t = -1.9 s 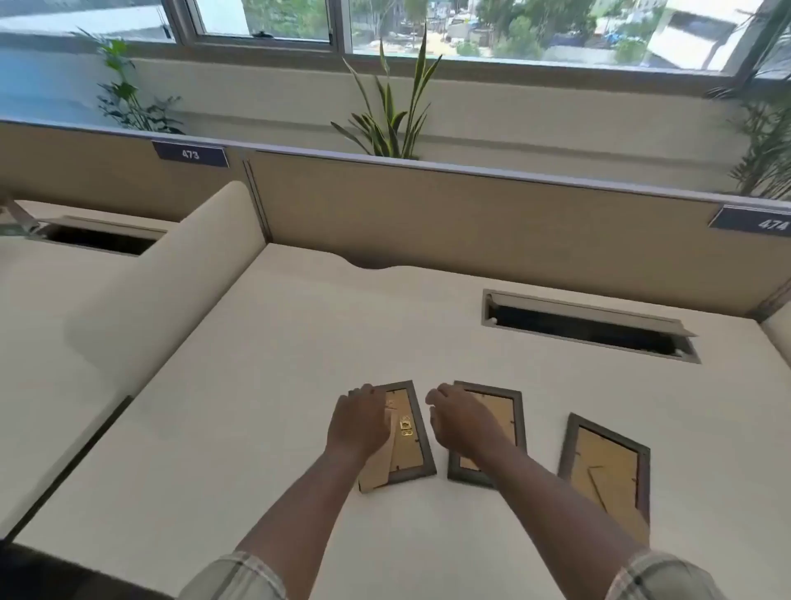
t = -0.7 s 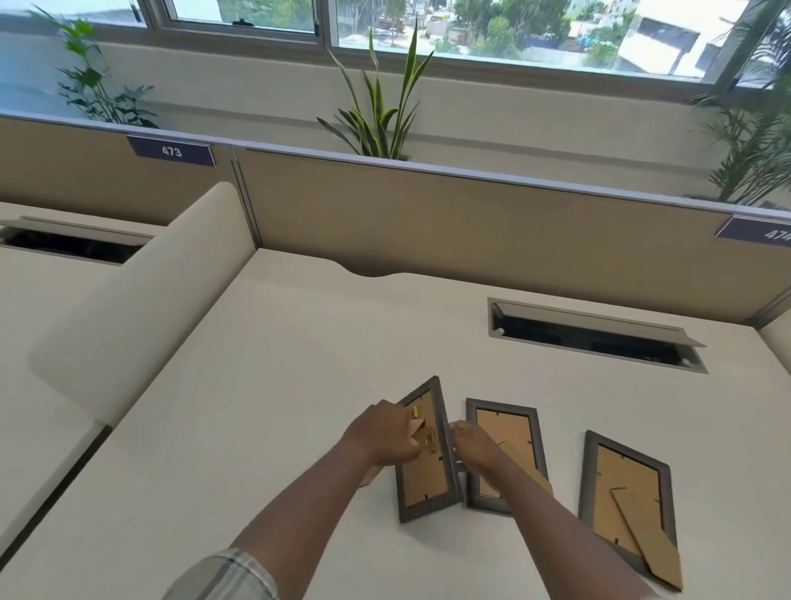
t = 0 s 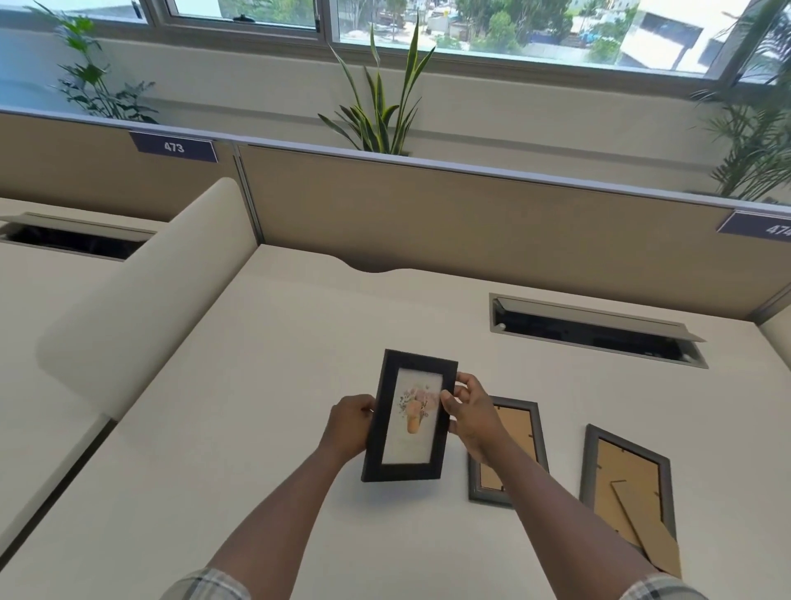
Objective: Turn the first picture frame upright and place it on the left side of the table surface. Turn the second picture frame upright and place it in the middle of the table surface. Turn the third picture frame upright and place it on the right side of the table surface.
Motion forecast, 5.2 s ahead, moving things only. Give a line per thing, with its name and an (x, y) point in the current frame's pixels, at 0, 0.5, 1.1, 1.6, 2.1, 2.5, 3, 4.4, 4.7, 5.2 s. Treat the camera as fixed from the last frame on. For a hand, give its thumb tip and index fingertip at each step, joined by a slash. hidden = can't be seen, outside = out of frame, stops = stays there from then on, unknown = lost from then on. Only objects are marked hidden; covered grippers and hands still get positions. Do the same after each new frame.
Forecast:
black picture frame with birthday print: (508, 450) (508, 450) (508, 450) (514, 453) (530, 441) (530, 431) (536, 437) (525, 432) stops
brown picture frame with colorful balls print: (628, 495) (628, 495) (628, 495) (628, 495) (628, 495) (628, 495) (628, 495) (644, 503) (653, 478) (663, 465)
left hand: (375, 416)/(382, 425) (365, 394)/(390, 398) (369, 459)/(368, 476) (481, 471)/(481, 474) (513, 432)/(532, 444) (506, 431)/(521, 426) (502, 429)/(504, 419) (596, 486)/(587, 501) (604, 464)/(637, 486) (642, 481)/(645, 468)
right hand: (441, 392)/(443, 379) (429, 403)/(430, 391) (503, 440)/(496, 427) (505, 455)/(520, 435) (542, 452)/(543, 430) (559, 439)/(564, 429) (579, 410)/(551, 414) (634, 503)/(658, 504) (679, 495)/(677, 487) (700, 492)/(697, 479)

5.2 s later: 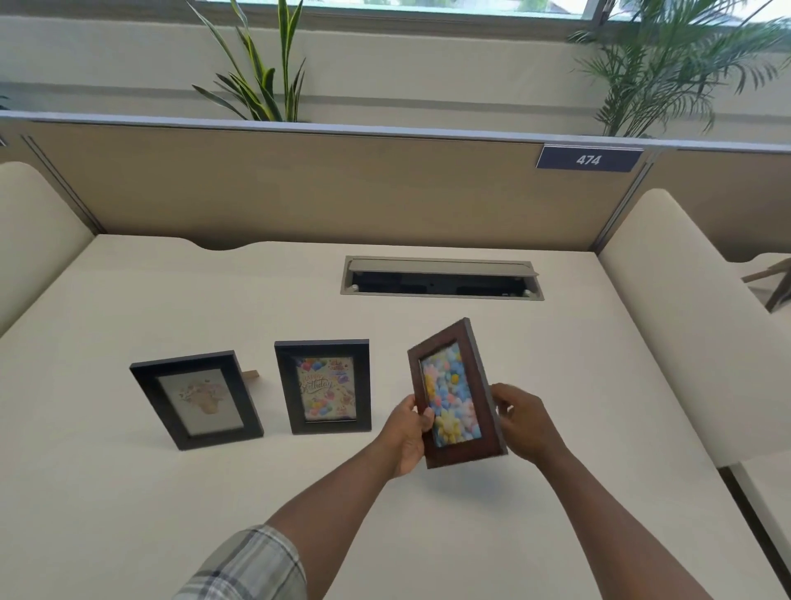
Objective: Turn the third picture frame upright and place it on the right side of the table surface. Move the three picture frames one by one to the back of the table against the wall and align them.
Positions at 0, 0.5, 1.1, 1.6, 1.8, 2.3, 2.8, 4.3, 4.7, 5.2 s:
black picture frame with flower pot print: (200, 400) (200, 400) (200, 400) (200, 400) (200, 400) (204, 400) (179, 326) (139, 278) stops
left hand: (436, 413)/(441, 401) (427, 400)/(429, 385) (413, 429)/(402, 409) (254, 472)/(253, 474) (174, 480)/(169, 481) (166, 424)/(178, 385) (151, 337)/(147, 313) (102, 332)/(99, 320) (193, 405)/(207, 383) (302, 402)/(296, 378)
right hand: (480, 414)/(475, 402) (506, 373)/(473, 375) (510, 422)/(499, 423) (343, 472)/(337, 489) (243, 464)/(245, 456) (230, 418)/(246, 394) (201, 333)/(210, 327) (180, 313)/(191, 306) (223, 401)/(230, 394) (348, 431)/(360, 421)

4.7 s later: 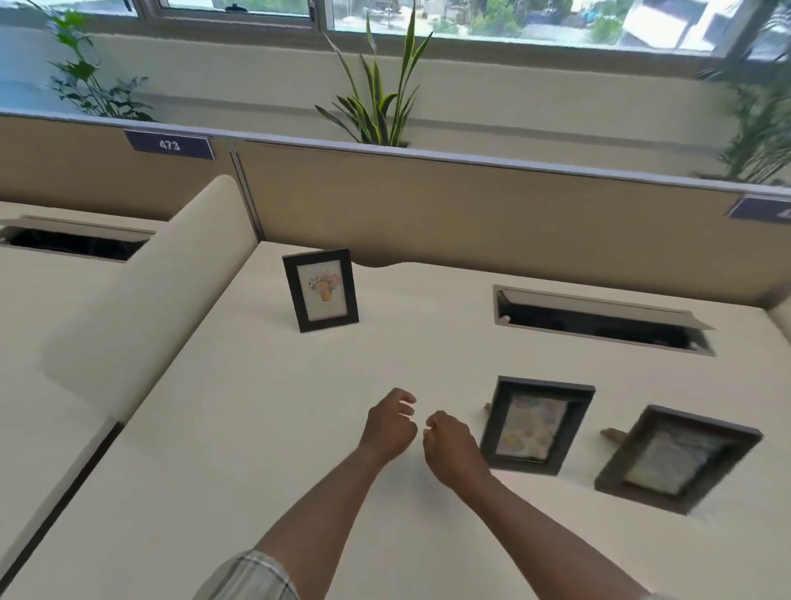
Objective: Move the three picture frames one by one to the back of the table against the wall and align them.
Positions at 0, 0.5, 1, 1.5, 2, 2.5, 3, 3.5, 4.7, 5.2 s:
black picture frame with birthday print: (534, 426) (540, 432) (538, 430) (458, 337) (407, 277) (399, 282) stops
brown picture frame with colorful balls print: (674, 459) (674, 459) (674, 459) (674, 459) hidden hidden hidden hidden (681, 467) (564, 391)
left hand: (406, 430)/(416, 409) (518, 445)/(506, 418) (506, 428)/(495, 425) (426, 354)/(420, 341) (395, 299)/(376, 281) (393, 323)/(367, 304) (391, 334)/(364, 313) (395, 334)/(366, 317) (654, 469)/(651, 446) (550, 397)/(541, 377)
right hand: (431, 429)/(430, 422) (564, 482)/(569, 472) (562, 435)/(574, 438) (483, 338)/(491, 338) (424, 281)/(429, 273) (421, 308)/(424, 292) (418, 321)/(423, 301) (421, 324)/(432, 304) (715, 506)/(730, 495) (593, 396)/(600, 393)

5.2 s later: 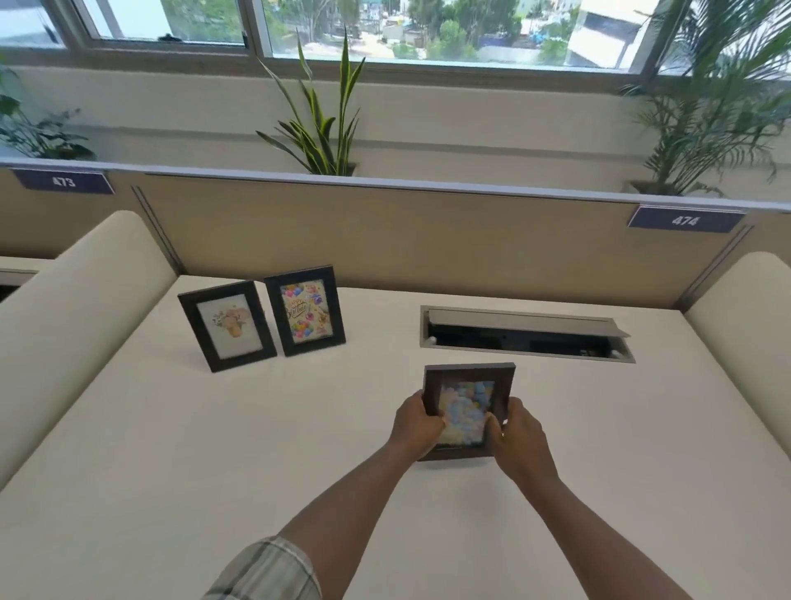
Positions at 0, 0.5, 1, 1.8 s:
brown picture frame with colorful balls print: (465, 412) (386, 306) (376, 291) (376, 294)
left hand: (446, 421)/(442, 399) (377, 334)/(364, 318) (375, 323)/(352, 303) (378, 351)/(348, 329)
right hand: (489, 415)/(498, 411) (413, 313)/(421, 313) (399, 299)/(406, 296) (398, 331)/(402, 317)

